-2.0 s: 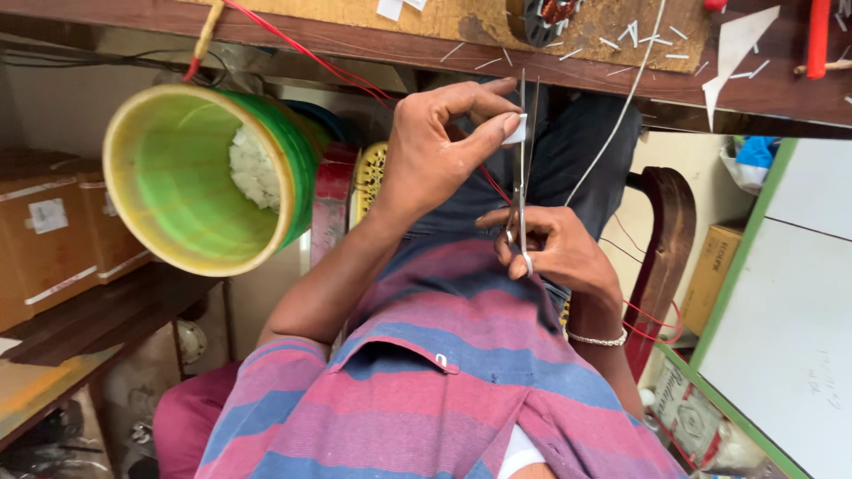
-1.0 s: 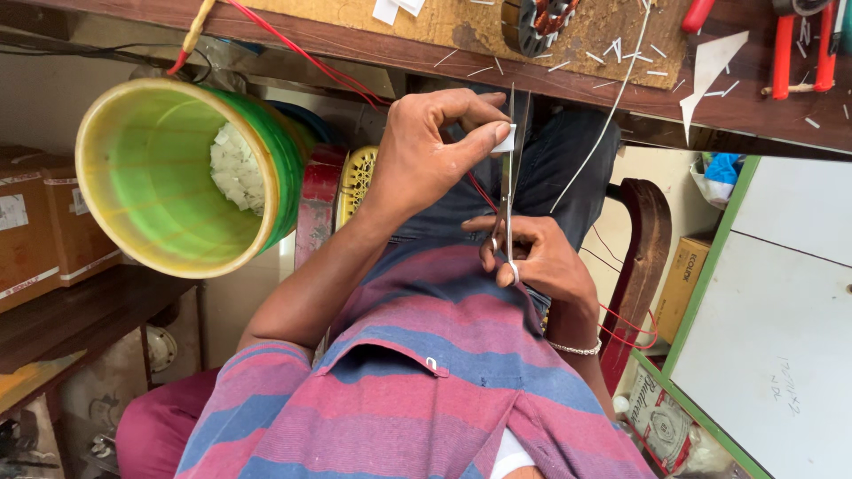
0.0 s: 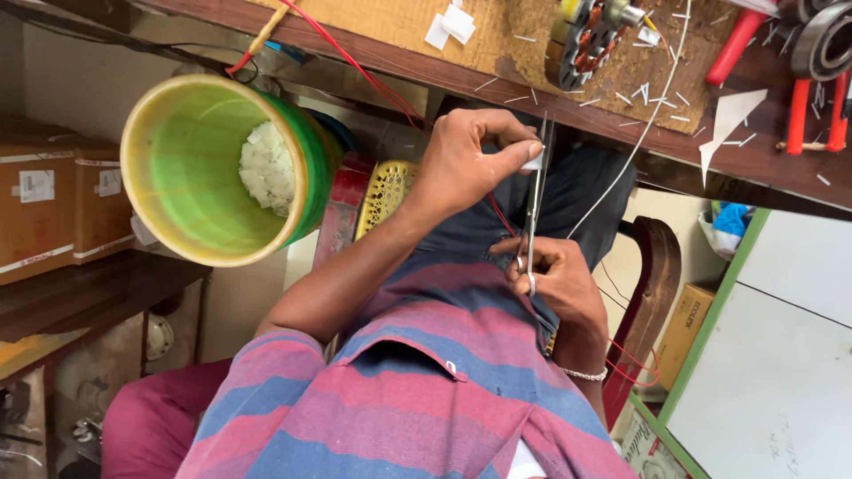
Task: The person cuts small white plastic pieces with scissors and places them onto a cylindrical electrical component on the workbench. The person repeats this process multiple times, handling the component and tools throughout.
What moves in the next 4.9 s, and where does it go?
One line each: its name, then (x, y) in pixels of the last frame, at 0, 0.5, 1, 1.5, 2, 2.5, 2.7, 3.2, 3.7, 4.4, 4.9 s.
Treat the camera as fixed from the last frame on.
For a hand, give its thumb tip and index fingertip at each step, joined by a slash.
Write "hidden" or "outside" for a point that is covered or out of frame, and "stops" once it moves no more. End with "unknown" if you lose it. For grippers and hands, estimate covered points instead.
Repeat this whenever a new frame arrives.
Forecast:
metal scissors: (532, 217) (622, 208) outside outside stops
round motor stator with copper coils: (586, 40) (586, 40) (586, 40) (586, 40) (586, 40) (586, 40) (586, 40) (586, 40) (586, 40) outside outside
small white plastic piece: (532, 160) (525, 129) (516, 155) (570, 190) (568, 205) (589, 177) (601, 174) (589, 217) (604, 160) outside outside
left hand: (536, 146)/(533, 142) (521, 124)/(525, 118) (508, 150)/(511, 144) (555, 189)/(555, 176) (563, 210)/(569, 198) (584, 180)/(582, 176) (597, 185)/(609, 165) (586, 230)/(567, 214) (574, 154)/(565, 147) (591, 36)/outside (611, 43)/outside
right hand: (509, 287)/(498, 252) (562, 254)/(556, 225) outside (576, 207)/(582, 177) (564, 212)/(569, 207) (593, 183)/(606, 175) (602, 177)/(607, 176) (583, 232)/(596, 206) (600, 162)/(625, 164) outside outside

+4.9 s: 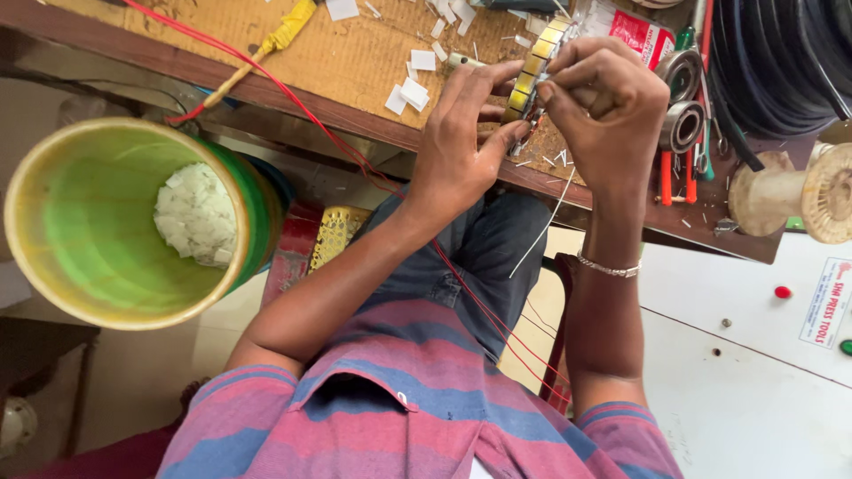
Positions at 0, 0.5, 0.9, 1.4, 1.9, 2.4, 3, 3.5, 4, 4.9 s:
metal scissors: (712, 117) (712, 117) (712, 117) (712, 117) (712, 117) (712, 117) (712, 117) (712, 117) (689, 136) (616, 227)
small white plastic piece: (423, 60) (423, 60) (423, 60) (423, 60) (423, 60) (423, 60) (449, 132) (446, 161) (432, 223) (475, 218)
left hand: (525, 131)/(521, 64) (526, 127)/(521, 57) (524, 130)/(516, 58) (516, 120)/(513, 58) (395, 54)/(386, 30) (410, 42)/(400, 29) (442, 175)/(456, 133) (449, 163)/(452, 150) (450, 232)/(448, 215) (488, 224)/(504, 218)
right hand: (544, 83)/(555, 83) (553, 86)/(574, 61) (550, 83)/(557, 72) (537, 80)/(548, 77) (607, 109)/(601, 106) (681, 196)/(671, 196) (684, 253)/(671, 255) (709, 154)/(725, 143) (681, 146)/(703, 122) (570, 263)/(572, 237)

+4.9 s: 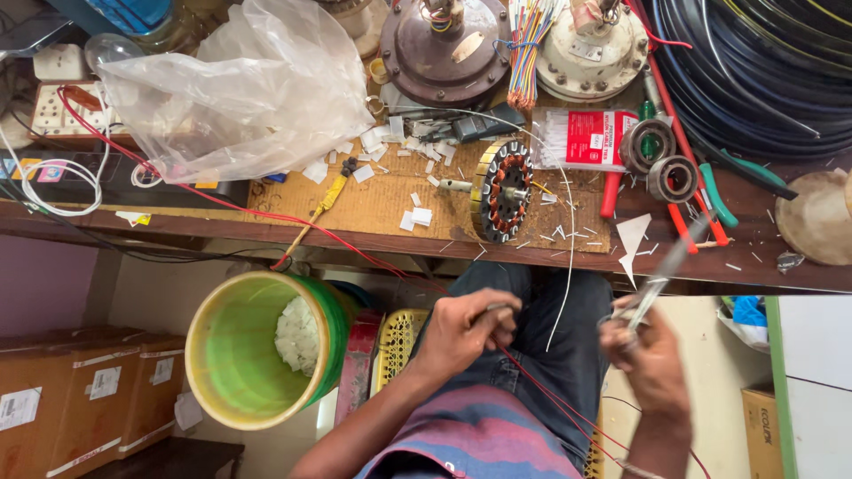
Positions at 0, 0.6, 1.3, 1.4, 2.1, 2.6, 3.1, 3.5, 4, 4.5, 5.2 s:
metal scissors: (652, 290) (514, 341) (506, 340) (505, 340) (499, 344) (498, 350) (497, 354) (608, 307) (590, 338) (601, 327) (527, 323)
small white plastic piece: (498, 307) (503, 291) (494, 285) (491, 285) (481, 290) (472, 296) (473, 298) (510, 318) (528, 341) (523, 342) (495, 297)
left hand: (502, 311)/(515, 304) (506, 299)/(498, 269) (495, 289)/(501, 278) (493, 288)/(499, 277) (486, 293)/(489, 284) (475, 294)/(481, 291) (474, 292)/(479, 289) (502, 327)/(520, 301) (522, 345)/(521, 337) (522, 339)/(531, 331) (507, 301)/(502, 268)
right hand: (617, 333)/(618, 307) (510, 402)/(488, 376) (513, 416)/(485, 380) (510, 414)/(484, 381) (505, 421)/(486, 394) (507, 425)/(493, 404) (500, 425)/(497, 411) (543, 350)/(543, 316) (531, 358)/(540, 338) (531, 351)/(540, 330) (512, 387)/(493, 337)

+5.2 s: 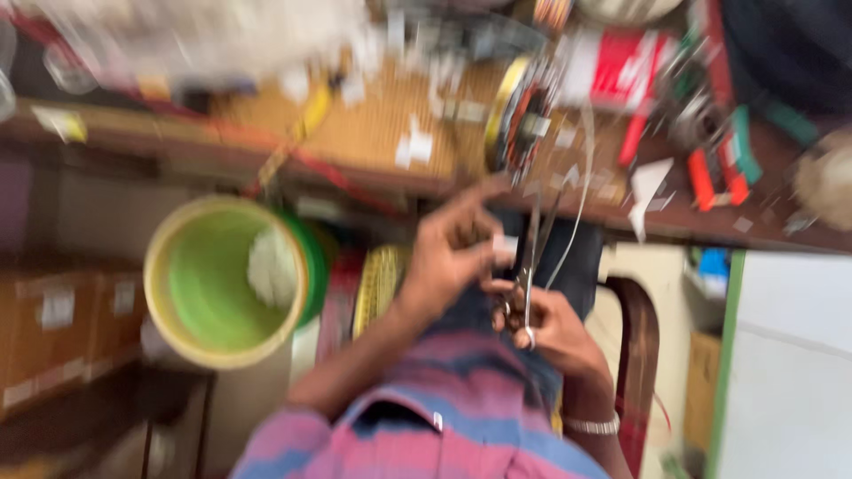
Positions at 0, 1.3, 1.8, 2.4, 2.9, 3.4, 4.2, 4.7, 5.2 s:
metal scissors: (527, 273) (471, 275) (474, 285) (524, 279) (615, 267) (552, 241) (503, 263) (500, 264) (493, 274)
small white plastic piece: (505, 247) (474, 226) (466, 241) (475, 232) (520, 260) (505, 235) (495, 201) (491, 201) (493, 207)
left hand: (509, 249)/(505, 212) (474, 223)/(485, 212) (464, 231)/(473, 229) (465, 223)/(470, 223) (509, 257)/(515, 249) (499, 230)/(504, 224) (487, 200)/(491, 189) (485, 196)/(486, 189) (487, 199)/(491, 198)
right hand: (506, 339)/(484, 285) (484, 357)/(459, 310) (488, 363)/(469, 333) (503, 336)/(496, 309) (526, 266)/(541, 251) (517, 284)/(509, 246) (503, 341)/(478, 298) (500, 337)/(483, 302) (494, 338)/(483, 306)

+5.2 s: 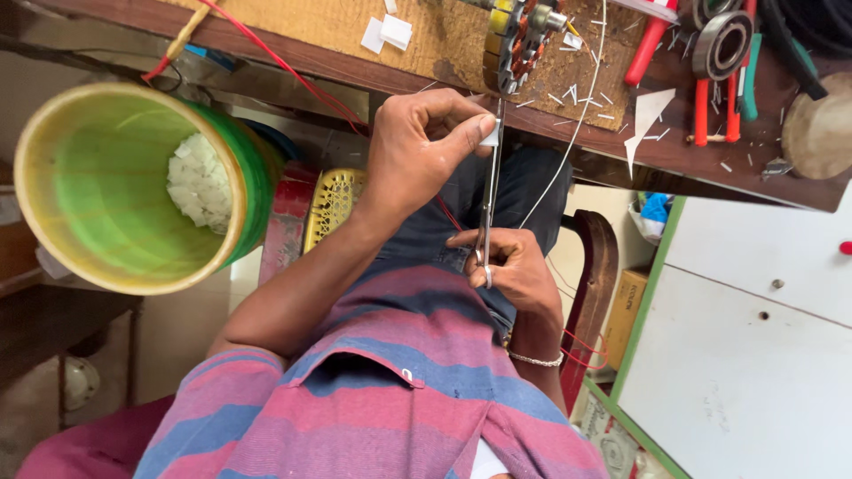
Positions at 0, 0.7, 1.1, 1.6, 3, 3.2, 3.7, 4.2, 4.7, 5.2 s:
metal scissors: (487, 216) (610, 182) (674, 29) (637, 18) stops
round motor stator with copper coils: (519, 37) (519, 37) (519, 37) (519, 37) (519, 37) (519, 37) (519, 37) (519, 37) outside outside
small white plastic piece: (490, 132) (470, 108) (437, 138) (506, 181) (508, 200) (509, 205) (501, 212) (539, 120) outside outside
left hand: (486, 120)/(489, 120) (459, 111)/(463, 103) (432, 140)/(428, 135) (491, 179)/(491, 169) (504, 220)/(514, 195) (504, 240)/(513, 215) (512, 220)/(478, 210) (489, 114)/(466, 77) (501, 42)/outside (513, 34)/outside
right hand: (467, 282)/(455, 245) (548, 228)/(551, 195) (658, 101)/(682, 93) (505, 198)/(511, 160) (514, 189)/(510, 193) (511, 207)/(511, 207) (488, 234)/(514, 211) (545, 124)/(552, 135) (522, 5)/outside outside

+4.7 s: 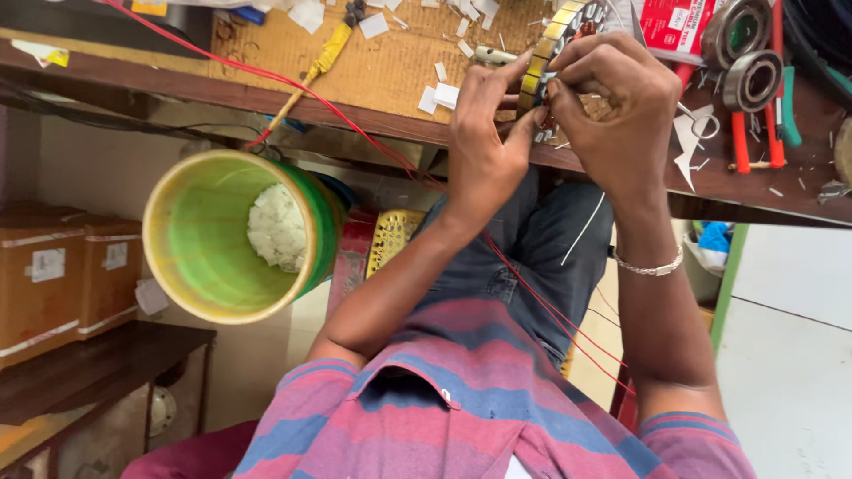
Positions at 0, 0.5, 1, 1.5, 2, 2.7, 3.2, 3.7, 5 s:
metal scissors: (679, 106) (679, 106) (679, 106) (679, 106) (679, 106) (679, 106) (679, 106) (679, 106) (695, 66)
round motor stator with copper coils: (551, 64) (562, 53) (567, 58) (568, 55) (565, 52) (556, 79) (561, 95) (595, 80) (595, 80)
small white plastic piece: (547, 82) (560, 66) (569, 63) hidden hidden hidden hidden hidden hidden
small white plastic piece: (427, 100) (427, 100) (427, 100) (427, 100) (427, 100) (430, 94) (432, 90) (451, 91) (507, 247)
left hand: (541, 112)/(533, 54) (552, 106)/(538, 40) (556, 107)/(538, 42) (555, 111)/(523, 35) (553, 111)/(532, 51) (497, 78)/(458, 31) (433, 94)/(422, 67) (449, 101)/(439, 92) (510, 253)/(510, 231)
right hand: (560, 86)/(568, 77) (563, 71)/(577, 59) (576, 69)/(586, 60) (567, 71)/(576, 62) (565, 69)/(573, 58) (555, 74)/(578, 68) (588, 87)/(587, 83) (603, 109)/(592, 110) (696, 140)/(773, 75)

